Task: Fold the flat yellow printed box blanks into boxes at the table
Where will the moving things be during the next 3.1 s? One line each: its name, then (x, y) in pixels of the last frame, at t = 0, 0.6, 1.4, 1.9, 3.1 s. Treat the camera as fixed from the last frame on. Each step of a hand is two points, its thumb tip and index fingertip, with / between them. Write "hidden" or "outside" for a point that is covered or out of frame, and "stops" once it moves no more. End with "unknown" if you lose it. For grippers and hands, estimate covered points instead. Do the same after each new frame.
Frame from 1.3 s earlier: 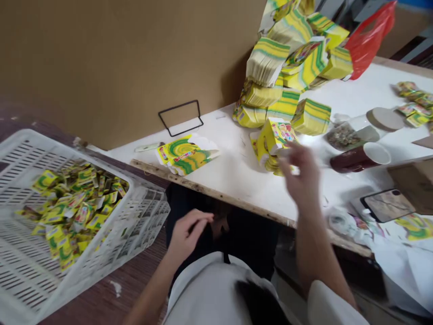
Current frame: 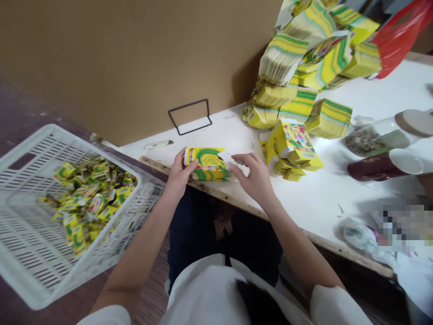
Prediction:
yellow box with green swirl: hidden (206, 157) (200, 206) (231, 184) (232, 184)
small white and green strip: (159, 144) (159, 144) (159, 144) (158, 144) (86, 152)
left hand: (197, 159)/(188, 147) (187, 174)/(161, 153) (202, 205)/(215, 194) (151, 147)/(154, 141) (88, 159)/(91, 157)
right hand: (230, 165)/(230, 158) (224, 174)/(228, 175) (212, 214)/(225, 212) (235, 204)/(241, 208) (236, 200)/(240, 204)

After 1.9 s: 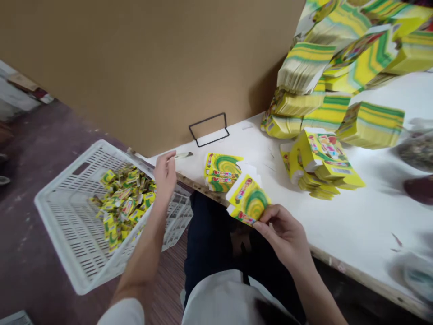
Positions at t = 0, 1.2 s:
small white and green strip: (180, 156) (125, 162)
left hand: (174, 160)/(177, 154) (126, 168)/(128, 166)

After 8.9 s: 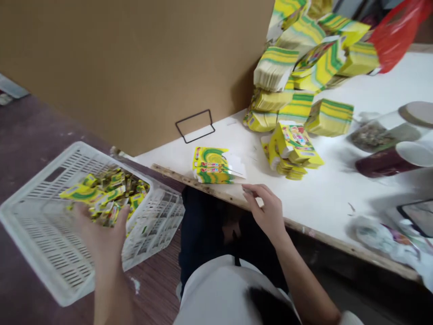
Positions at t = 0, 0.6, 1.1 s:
yellow box with green swirl: hidden (212, 157) (207, 224)
left hand: (139, 204)/(96, 198) (197, 196)/(193, 190) (210, 222)/(206, 199)
right hand: (247, 190)/(242, 185) (223, 167)/(223, 161) (217, 224)/(223, 230)

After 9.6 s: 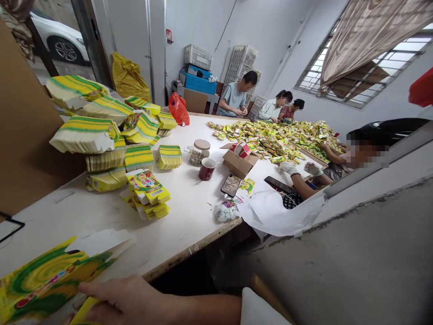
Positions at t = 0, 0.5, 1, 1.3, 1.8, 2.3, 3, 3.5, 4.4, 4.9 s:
yellow box with green swirl: (85, 310) (66, 324) hidden hidden hidden hidden hidden hidden hidden hidden
yellow box with green swirl: hidden hidden hidden (41, 279) (31, 281) outside outside outside outside outside
right hand: outside/(62, 298) outside/(57, 313) (120, 258)/(122, 266) (76, 267)/(79, 254) (71, 277)/(70, 266) outside outside outside outside outside

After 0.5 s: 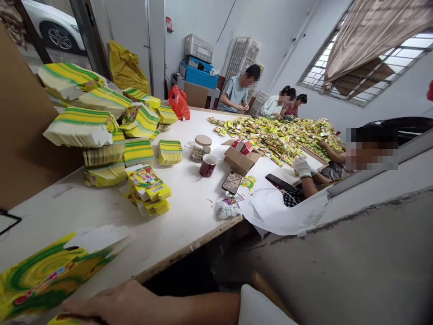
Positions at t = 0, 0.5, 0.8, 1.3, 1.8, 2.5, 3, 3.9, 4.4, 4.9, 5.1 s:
yellow box with green swirl: hidden hidden (40, 274) (29, 278) outside outside outside outside outside outside outside
right hand: outside/(58, 309) (121, 254)/(124, 263) (76, 263)/(79, 249) (71, 273)/(70, 263) outside outside outside outside outside outside outside

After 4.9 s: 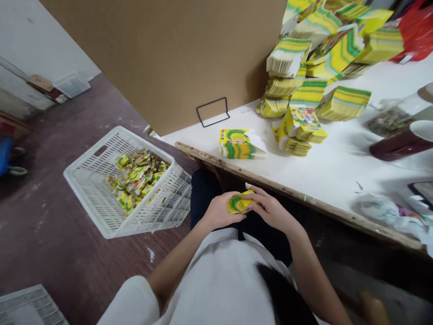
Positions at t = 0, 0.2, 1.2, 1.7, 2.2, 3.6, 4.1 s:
yellow box with green swirl: (240, 202) (242, 205) (243, 197) (241, 196) (129, 150) hidden hidden
yellow box with green swirl: hidden hidden hidden hidden (235, 136) (224, 148) (223, 155)
left hand: (244, 217)/(243, 196) (246, 220)/(245, 199) (242, 210)/(239, 190) (243, 209)/(239, 187) (164, 172)/(139, 162) (212, 147)/(217, 141) (217, 151)/(229, 147)
right hand: (250, 203)/(241, 199) (252, 204)/(245, 205) (252, 193)/(248, 184) (249, 189)/(247, 176) (246, 144)/(247, 138) (238, 151)/(243, 150) (232, 165)/(236, 163)

